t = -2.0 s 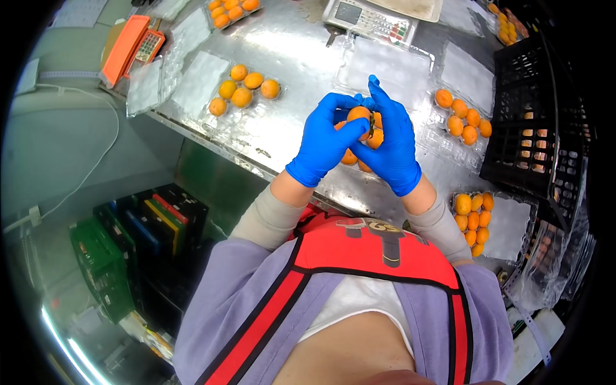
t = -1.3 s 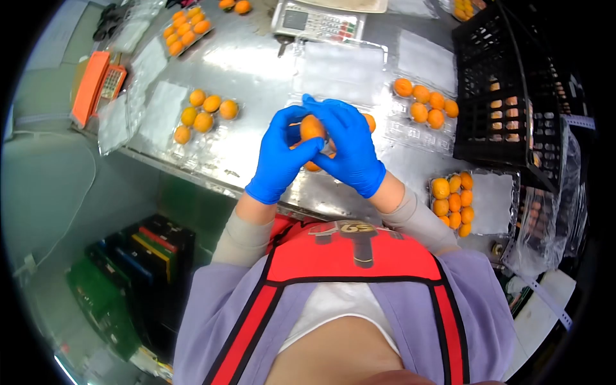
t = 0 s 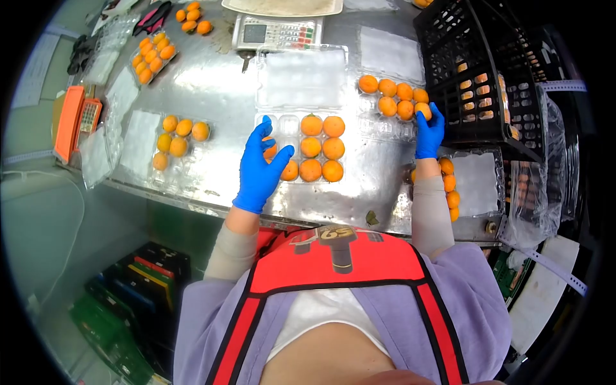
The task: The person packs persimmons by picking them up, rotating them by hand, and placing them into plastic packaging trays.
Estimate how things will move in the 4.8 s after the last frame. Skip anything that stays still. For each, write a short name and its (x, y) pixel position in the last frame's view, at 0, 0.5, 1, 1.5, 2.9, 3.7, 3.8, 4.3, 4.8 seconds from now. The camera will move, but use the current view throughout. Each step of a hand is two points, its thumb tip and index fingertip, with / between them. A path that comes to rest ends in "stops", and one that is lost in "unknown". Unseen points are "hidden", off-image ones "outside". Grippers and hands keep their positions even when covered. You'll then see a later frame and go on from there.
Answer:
orange persimmon: (270, 150) (270, 150) (270, 150) (265, 145) (276, 150) (286, 145) (296, 151) (286, 145) (285, 148)
left hand: (289, 152)/(265, 124) (267, 156)/(243, 135) (267, 158)/(248, 135) (271, 153)/(258, 133) (283, 175)/(247, 127) (293, 161)/(264, 122) (299, 165)/(277, 123) (293, 168)/(259, 119) (284, 161)/(269, 123)
right hand: (420, 112)/(432, 104) (417, 114)/(428, 107) (402, 115)/(404, 102) (323, 143)/(317, 123) (297, 166)/(298, 97) (295, 147)/(286, 111) (295, 139)/(286, 110) (305, 121)/(281, 108) (294, 146)/(286, 110)

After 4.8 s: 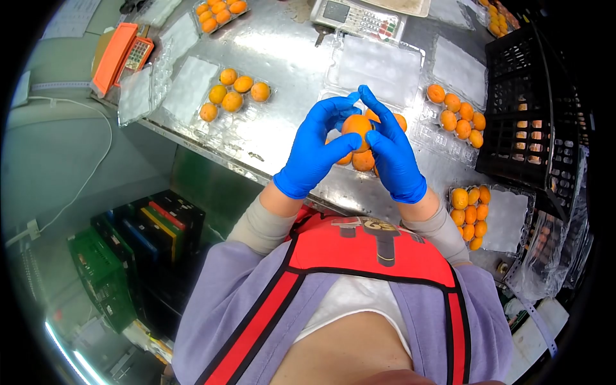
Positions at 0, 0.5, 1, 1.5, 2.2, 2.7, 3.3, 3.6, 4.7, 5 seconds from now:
orange persimmon: (357, 132) (361, 127) (349, 129) (351, 133) (356, 132) (339, 116) (354, 123) (356, 128) (301, 81) (301, 81)
left hand: (357, 144)/(350, 102) (335, 124)/(334, 93) (350, 148)/(342, 96) (352, 156)/(342, 97) (358, 152)/(344, 100) (348, 133)/(330, 92) (356, 141)/(350, 98) (356, 145)/(340, 96) (308, 89)/(292, 62) (310, 91)/(293, 62)
right hand: (370, 132)/(366, 94) (364, 137)/(373, 90) (353, 150)/(373, 100) (359, 141)/(360, 114) (371, 119)/(361, 105) (409, 119)/(399, 103) (369, 141)/(371, 119) (387, 142)/(386, 122) (410, 149)/(415, 128) (411, 151)/(415, 128)

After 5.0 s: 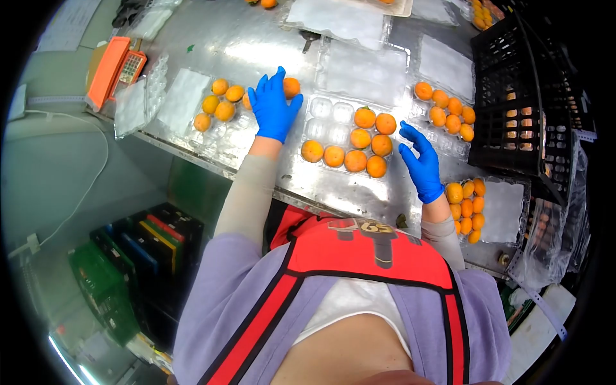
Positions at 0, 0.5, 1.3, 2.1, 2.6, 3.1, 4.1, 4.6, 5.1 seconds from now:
orange persimmon: (365, 117) (365, 117) (367, 117) (371, 121) (376, 127) (383, 126) (368, 115) (428, 115) (424, 108)
left hand: (300, 97)/(282, 69) (331, 157)/(323, 124) (369, 125)/(361, 114) (358, 125)/(372, 111) (359, 118)/(385, 122) (378, 151)/(377, 100) (365, 132)/(362, 104) (338, 117)/(325, 94) (340, 135)/(332, 113)
right hand: (402, 148)/(404, 125) (398, 148)/(400, 126) (399, 151)/(403, 132) (399, 142)/(399, 113) (376, 149)/(384, 95) (380, 142)/(389, 89) (389, 136)/(399, 96) (418, 120)/(432, 107) (419, 116)/(427, 109)

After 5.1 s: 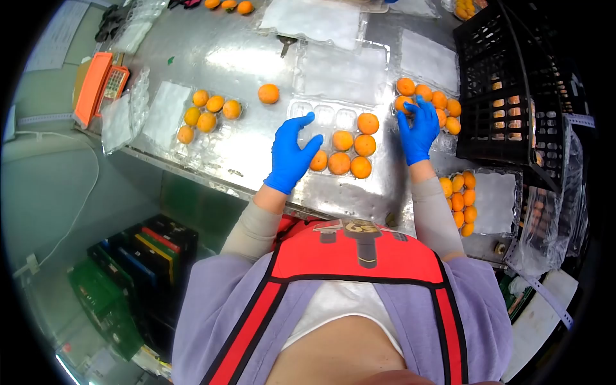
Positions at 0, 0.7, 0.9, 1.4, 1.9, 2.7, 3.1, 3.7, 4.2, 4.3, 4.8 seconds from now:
orange persimmon: (339, 164) (339, 164) (339, 164) (343, 142) (349, 139) (336, 141) (346, 139) (343, 143) (341, 139) (340, 140) (340, 146)
left hand: (320, 139)/(311, 117) (340, 171)/(342, 149) (334, 171)/(340, 148) (343, 167)/(340, 119) (336, 155)/(330, 104) (337, 163)/(330, 105) (341, 167)/(329, 106) (333, 136)/(341, 116) (315, 125)/(317, 105) (327, 134)/(327, 107) (322, 135)/(322, 104)
right hand: (402, 113)/(410, 105) (383, 149)/(385, 134) (380, 152)/(381, 137) (368, 154)/(359, 118) (348, 155)/(375, 97) (345, 167)/(376, 104) (348, 158)/(370, 95) (341, 161)/(363, 105) (339, 159)/(361, 104) (340, 160)/(361, 109) (336, 168)/(364, 107)

